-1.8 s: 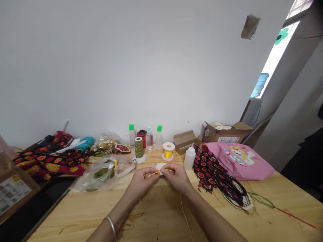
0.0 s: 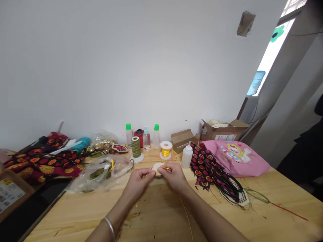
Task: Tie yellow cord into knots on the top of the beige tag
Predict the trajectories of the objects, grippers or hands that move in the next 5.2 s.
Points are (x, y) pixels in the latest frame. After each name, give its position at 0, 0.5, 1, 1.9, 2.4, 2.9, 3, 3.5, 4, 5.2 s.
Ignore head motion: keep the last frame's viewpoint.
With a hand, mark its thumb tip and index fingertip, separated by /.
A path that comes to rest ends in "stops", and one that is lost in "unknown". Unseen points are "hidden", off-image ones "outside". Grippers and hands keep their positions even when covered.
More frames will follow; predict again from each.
beige tag: (158, 169) (157, 168) (157, 168) (157, 170) (158, 172) (158, 173) (158, 172) (162, 169) (165, 162) (164, 162)
right hand: (160, 169)/(157, 172) (159, 168)/(157, 171) (159, 169)/(157, 171) (160, 169)/(157, 171) (158, 170)/(156, 173) (159, 170)/(156, 172) (159, 169)/(156, 172) (160, 171)/(159, 172) (165, 167)/(164, 166) (164, 169)/(163, 167)

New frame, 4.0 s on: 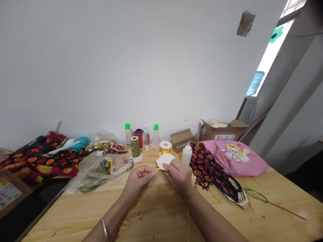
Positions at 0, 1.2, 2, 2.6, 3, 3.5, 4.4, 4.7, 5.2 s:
beige tag: (165, 162) (164, 162) (160, 170) (160, 171) (161, 175) (161, 174) (161, 174) (156, 171) (153, 187)
yellow cord: (158, 169) (157, 175) (155, 174) (155, 172) (156, 174) (157, 176) (156, 174) (151, 168) (151, 167)
left hand: (155, 171)/(154, 176) (154, 171)/(157, 178) (155, 172)/(156, 175) (156, 174)/(155, 176) (158, 177)/(159, 177) (157, 172)/(158, 180) (156, 172)/(156, 175) (150, 167)/(153, 168) (150, 167)/(154, 163)
right hand: (164, 167)/(164, 166) (164, 169)/(162, 167) (157, 175)/(156, 178) (159, 170)/(156, 173) (159, 169)/(156, 174) (159, 168)/(157, 173) (164, 164)/(160, 170) (158, 168)/(153, 170) (155, 173)/(153, 166)

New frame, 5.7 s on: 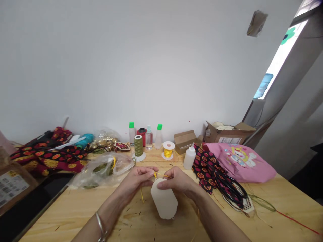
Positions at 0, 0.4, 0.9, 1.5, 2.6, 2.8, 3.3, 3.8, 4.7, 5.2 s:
beige tag: (164, 199) (165, 201) (168, 194) (164, 187) (169, 194) (172, 191) (172, 195) (167, 191) stops
left hand: (154, 172)/(156, 176) (154, 175)/(157, 178) (157, 173)/(155, 180) (154, 167)/(154, 173) (161, 174)/(158, 181) (162, 175)/(159, 181) (160, 176)/(158, 183) (159, 172)/(155, 182) (160, 174)/(158, 184) (159, 175)/(157, 178)
right hand: (159, 186)/(168, 187) (160, 190)/(169, 187) (163, 177)/(166, 179) (165, 163)/(163, 170) (166, 164)/(165, 170) (165, 164)/(164, 170) (161, 174)/(153, 172) (160, 177)/(156, 175) (160, 178)/(157, 177) (160, 178)/(158, 178)

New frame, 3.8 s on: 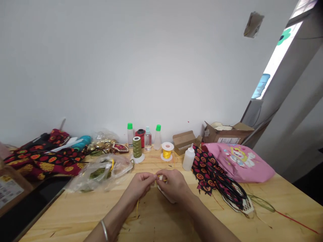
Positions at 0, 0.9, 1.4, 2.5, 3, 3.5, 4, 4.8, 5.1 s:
beige tag: (166, 193) (166, 194) (165, 195) (166, 195) (169, 192) (169, 191) (168, 192) (167, 192) (154, 200)
left hand: (158, 174)/(154, 185) (158, 176)/(157, 186) (158, 177)/(156, 180) (157, 177)/(157, 180) (158, 176)/(159, 182) (158, 174)/(158, 180) (156, 172)/(157, 178) (155, 172)/(156, 178) (155, 172)/(156, 180)
right hand: (158, 179)/(155, 177) (159, 179)/(156, 179) (159, 180)/(157, 180) (161, 179)/(158, 181) (162, 172)/(160, 173) (164, 170)/(166, 172) (170, 167)/(170, 160) (179, 160)/(175, 164) (158, 175)/(156, 181)

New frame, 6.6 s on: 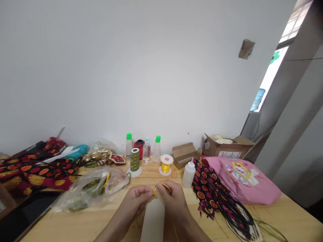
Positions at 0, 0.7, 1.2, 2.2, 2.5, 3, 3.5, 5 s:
beige tag: (154, 220) (157, 216) (159, 222) (165, 210) (165, 205) (163, 206) (164, 215) (169, 216)
yellow cord: (155, 192) (157, 191) (158, 191) (156, 188) (155, 186) (155, 185) (154, 188) (154, 190)
left hand: (155, 190)/(154, 197) (158, 191)/(158, 196) (157, 193)/(157, 197) (153, 189)/(155, 194) (153, 189)/(156, 191) (153, 190)/(154, 183) (156, 192)/(157, 189) (153, 193)/(153, 189)
right hand: (160, 184)/(157, 191) (164, 181)/(160, 185) (166, 180)/(163, 182) (157, 193)/(159, 188) (159, 190)/(160, 185) (160, 189)/(161, 184) (160, 191)/(160, 190) (161, 191)/(161, 197)

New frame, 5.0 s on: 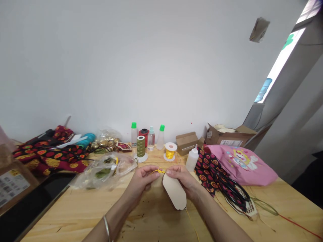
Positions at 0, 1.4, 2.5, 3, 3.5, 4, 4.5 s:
beige tag: (175, 192) (173, 199) (171, 196) (172, 196) (173, 193) (169, 194) (174, 193)
left hand: (160, 173)/(160, 170) (162, 177)/(161, 180) (163, 175)/(164, 173) (164, 177)/(164, 176) (164, 175)/(165, 176) (159, 172)/(159, 174) (161, 175)/(161, 178)
right hand: (168, 172)/(167, 177) (162, 175)/(160, 177) (163, 172)/(165, 173) (165, 170)/(167, 173) (166, 169)/(170, 174) (161, 176)/(161, 175) (164, 177)/(164, 178)

